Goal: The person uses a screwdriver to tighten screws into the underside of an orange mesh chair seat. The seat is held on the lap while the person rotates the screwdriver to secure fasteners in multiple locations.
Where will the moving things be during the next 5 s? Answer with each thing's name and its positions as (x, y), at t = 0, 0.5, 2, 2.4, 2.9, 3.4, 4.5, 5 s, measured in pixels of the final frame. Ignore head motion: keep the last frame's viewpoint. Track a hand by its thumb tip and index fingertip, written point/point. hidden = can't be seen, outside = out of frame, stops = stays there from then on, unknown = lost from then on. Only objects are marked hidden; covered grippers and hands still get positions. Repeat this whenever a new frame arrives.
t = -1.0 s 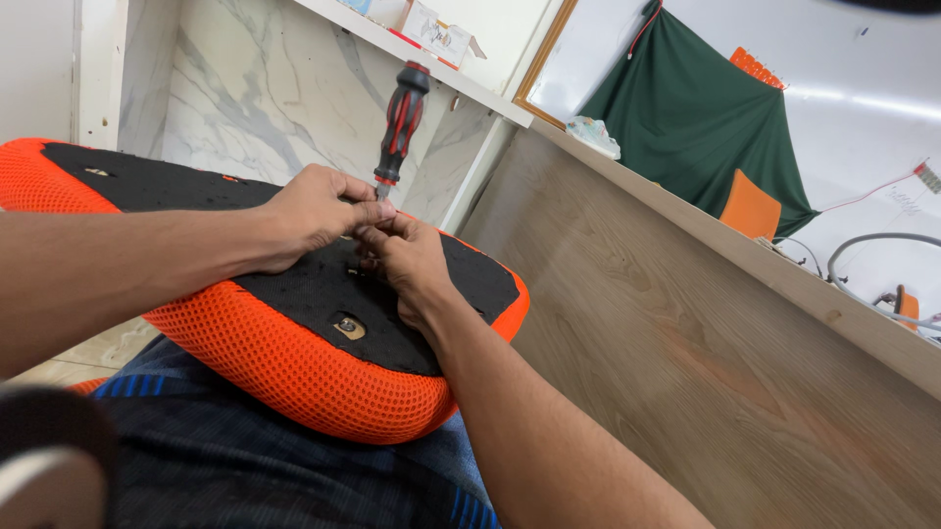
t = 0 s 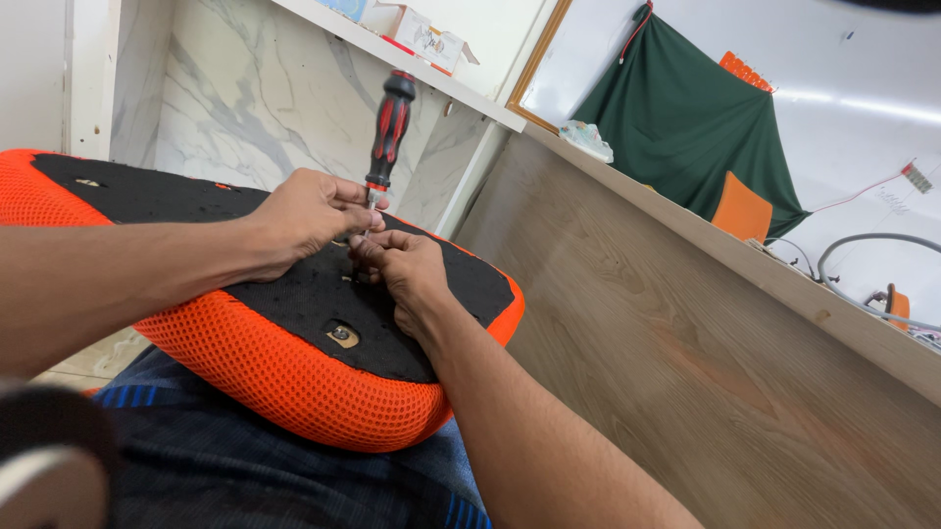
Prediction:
red and black screwdriver: (381, 172) (381, 172) (372, 171) (381, 175) (371, 170) (389, 176) (218, 198) (357, 236)
left hand: (378, 219)/(384, 208) (376, 220)/(379, 222) (373, 223)/(380, 222) (371, 224)/(382, 222) (372, 224)/(372, 221) (373, 224)/(372, 218) (145, 176)/(139, 188) (113, 204)/(40, 196)
right hand: (354, 240)/(357, 246) (355, 240)/(361, 244) (357, 241)/(357, 245) (355, 241)/(355, 246) (348, 244)/(359, 250) (352, 247)/(366, 250) (294, 253)/(293, 279) (396, 276)/(396, 291)

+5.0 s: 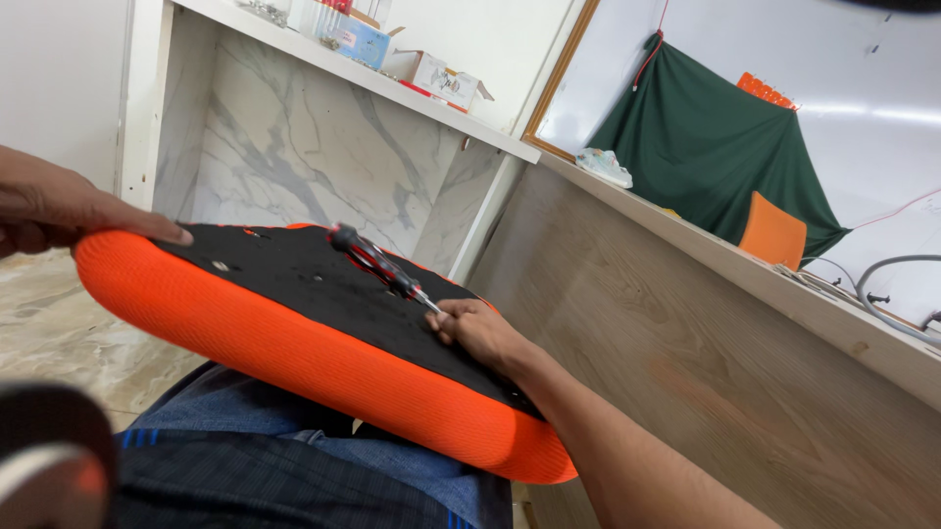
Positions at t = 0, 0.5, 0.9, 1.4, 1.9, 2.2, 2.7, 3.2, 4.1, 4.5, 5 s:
red and black screwdriver: (400, 281) (417, 281) (463, 308) (417, 237) (440, 228) (452, 235) (444, 233) stops
orange mesh chair seat: (326, 326) (342, 322) (368, 352) (404, 359) stops
left hand: (181, 257)/(119, 252) (203, 211)/(149, 252) (238, 243)/(192, 277) (261, 248)/(213, 277) (342, 239)/(306, 265) (405, 273)/(395, 281) (401, 286)/(399, 292) (407, 325)/(407, 316) (407, 330)/(419, 326) (406, 327)/(418, 322) (411, 326)/(410, 322)
right hand: (438, 319)/(437, 334) (458, 320)/(455, 335) (501, 343)/(495, 360) (426, 292)/(420, 287) (409, 279)/(406, 277) (421, 275)/(417, 275) (408, 282)/(408, 278) (414, 273)/(407, 269) (420, 267)/(409, 266) (418, 266)/(408, 263) (416, 268)/(416, 270)

